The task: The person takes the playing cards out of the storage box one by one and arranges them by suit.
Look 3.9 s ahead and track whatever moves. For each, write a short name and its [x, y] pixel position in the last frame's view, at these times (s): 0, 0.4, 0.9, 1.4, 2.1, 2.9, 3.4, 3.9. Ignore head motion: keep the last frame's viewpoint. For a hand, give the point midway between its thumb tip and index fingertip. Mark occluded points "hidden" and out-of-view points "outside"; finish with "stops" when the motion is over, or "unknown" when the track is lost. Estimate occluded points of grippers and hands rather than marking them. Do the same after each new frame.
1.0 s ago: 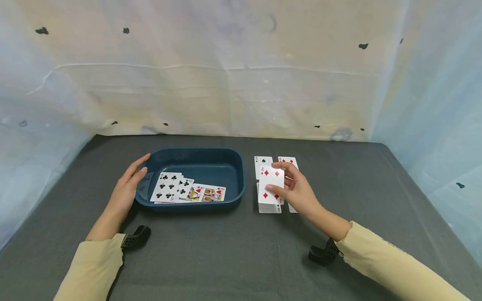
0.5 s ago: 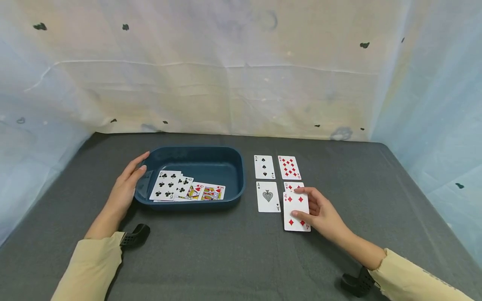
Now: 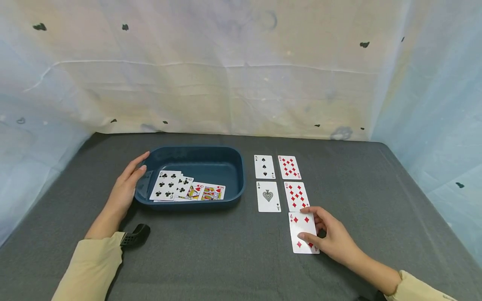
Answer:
right hand: [297, 226] [299, 231] [296, 214] [263, 186] [191, 163] [164, 175] [168, 184] [169, 176]

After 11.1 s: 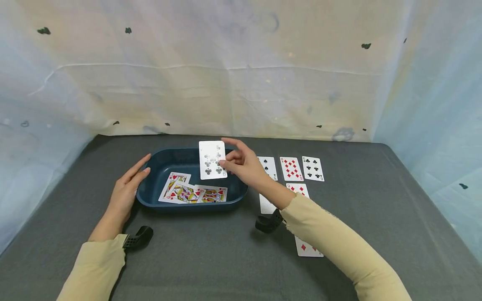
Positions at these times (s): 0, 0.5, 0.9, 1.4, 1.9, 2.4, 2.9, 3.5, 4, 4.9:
nine of clubs card: [212, 160] [263, 172] [294, 184] [321, 193] [323, 197] stops
right hand: [218, 150] [267, 165] [298, 179] [326, 186] [326, 191] [321, 185] [289, 165] [228, 150] [189, 159] [177, 190]

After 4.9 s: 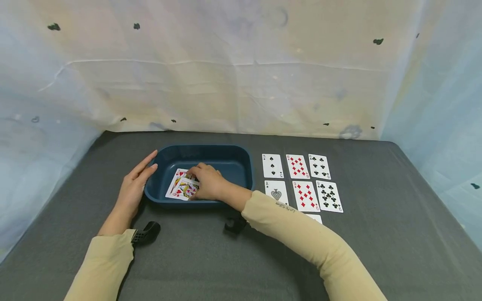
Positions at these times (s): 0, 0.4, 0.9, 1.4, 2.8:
queen of hearts card: [189, 189] [193, 182] [207, 173] [208, 156] [310, 143]
right hand: [183, 187] [190, 181] [204, 163] [206, 146] [312, 134]

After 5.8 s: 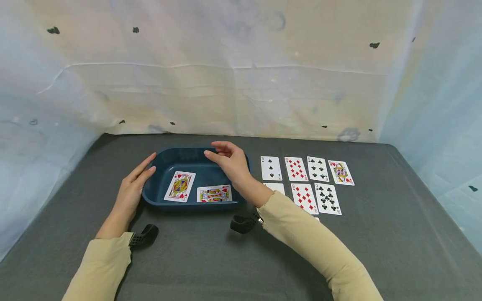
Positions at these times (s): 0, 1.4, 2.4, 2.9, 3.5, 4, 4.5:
jack of hearts card: [180, 186] [180, 186] [177, 175] [190, 161] [238, 162] [281, 171] [324, 181]
right hand: [205, 149] [179, 185] [178, 173] [193, 159] [240, 159] [284, 167] [327, 177]

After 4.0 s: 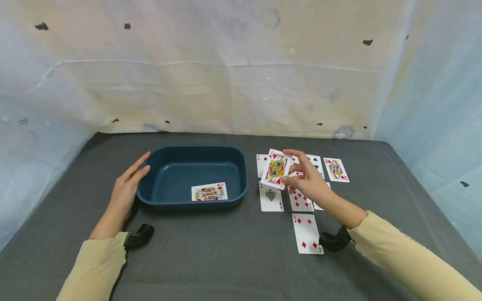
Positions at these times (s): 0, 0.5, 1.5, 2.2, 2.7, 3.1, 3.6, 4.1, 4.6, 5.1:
jack of hearts card: [276, 169] [319, 179] [351, 198] stops
right hand: [279, 165] [323, 174] [348, 193] [331, 180] [288, 164] [239, 155] [201, 159] [196, 186] [203, 190] [201, 187]

